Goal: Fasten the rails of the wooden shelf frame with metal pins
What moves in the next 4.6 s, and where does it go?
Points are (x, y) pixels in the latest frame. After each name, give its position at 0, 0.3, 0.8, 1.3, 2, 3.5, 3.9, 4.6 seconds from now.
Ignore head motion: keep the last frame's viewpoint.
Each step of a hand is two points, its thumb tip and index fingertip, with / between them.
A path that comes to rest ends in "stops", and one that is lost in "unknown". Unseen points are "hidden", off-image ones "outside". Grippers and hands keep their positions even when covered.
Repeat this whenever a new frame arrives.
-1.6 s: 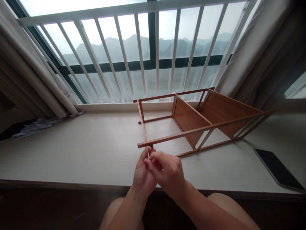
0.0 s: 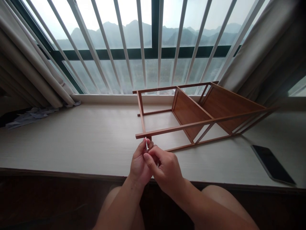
wooden shelf frame: (192, 116) (192, 116) (192, 117) (191, 117) (192, 116) (206, 121) (206, 120) hidden
left hand: (148, 140)/(147, 147) (147, 140)/(147, 146) (146, 140)/(148, 142) (146, 140)/(148, 142) (145, 140)/(150, 144) (147, 139)/(150, 140) (147, 139)/(149, 140) unknown
right hand: (147, 157)/(150, 162) (145, 154)/(149, 158) (147, 150)/(152, 159) (147, 149)/(149, 158) (151, 146)/(149, 163) (146, 149)/(144, 151) (149, 144)/(142, 152) (160, 154)/(156, 162)

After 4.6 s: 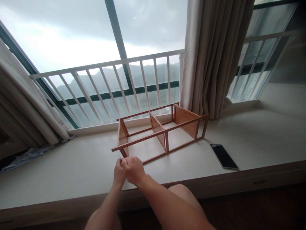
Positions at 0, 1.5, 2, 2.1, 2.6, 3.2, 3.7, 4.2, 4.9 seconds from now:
small metal screwdriver: (120, 158) (168, 134) stops
right hand: (125, 160)/(124, 167) (171, 134)/(171, 142) (171, 134)/(170, 141) (169, 134)/(169, 140) (168, 136)/(168, 140) (170, 134)/(169, 142) stops

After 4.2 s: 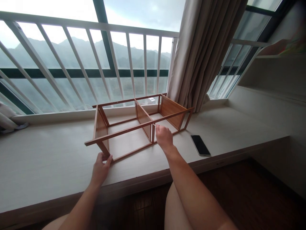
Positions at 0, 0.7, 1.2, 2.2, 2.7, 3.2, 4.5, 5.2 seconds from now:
wooden shelf frame: (144, 123) (144, 122) (143, 123) (143, 123) (143, 123) (143, 123) (136, 127) (133, 128)
small metal screwdriver: (155, 125) (155, 126) (155, 126) (155, 125) (156, 124) (156, 126) (175, 123) (183, 124)
left hand: (112, 156)/(108, 156) (112, 156)/(108, 157) (112, 157)/(109, 157) (111, 158)/(108, 158) (111, 157)/(108, 158) (111, 158)/(108, 158) (95, 157)/(90, 160) (90, 159)/(84, 163)
right hand: (157, 125)/(157, 133) (159, 124)/(156, 133) (159, 124)/(156, 133) (159, 124)/(154, 134) (158, 125)/(157, 129) (159, 125)/(154, 133) (178, 123)/(174, 131) (188, 124)/(183, 131)

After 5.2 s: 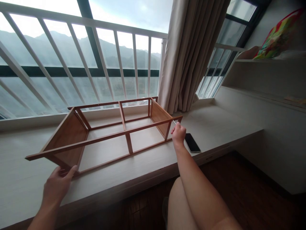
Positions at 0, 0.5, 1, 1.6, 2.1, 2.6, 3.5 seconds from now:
right hand: (179, 123)/(175, 130) (179, 122)/(176, 129) (178, 120)/(176, 128) (174, 119)/(172, 126) (173, 119)/(172, 123) (173, 119)/(171, 124) (164, 128)/(162, 135)

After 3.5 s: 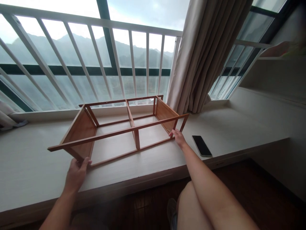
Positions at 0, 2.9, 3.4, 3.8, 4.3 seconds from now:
wooden shelf frame: (132, 127) (122, 126) (124, 125) (122, 125) (101, 132)
small metal screwdriver: hidden (169, 84) (176, 123) (176, 122) (161, 140)
right hand: (174, 128)/(172, 135) (178, 79)/(174, 87) (181, 120)/(175, 126) (180, 122)/(172, 122) (163, 141)/(156, 139)

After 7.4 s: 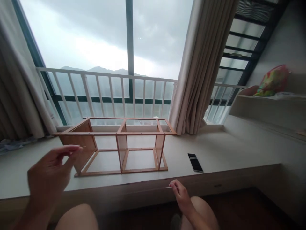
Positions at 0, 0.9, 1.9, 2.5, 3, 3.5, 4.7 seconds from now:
wooden shelf frame: (122, 144) (130, 140) (128, 140) (127, 141) (123, 141) stops
small metal screwdriver: (169, 187) (168, 147) (163, 148) (162, 149) stops
right hand: (173, 184)/(171, 188) (172, 144)/(169, 148) (167, 144)/(165, 149) (166, 145)/(164, 149) (165, 146)/(164, 151) stops

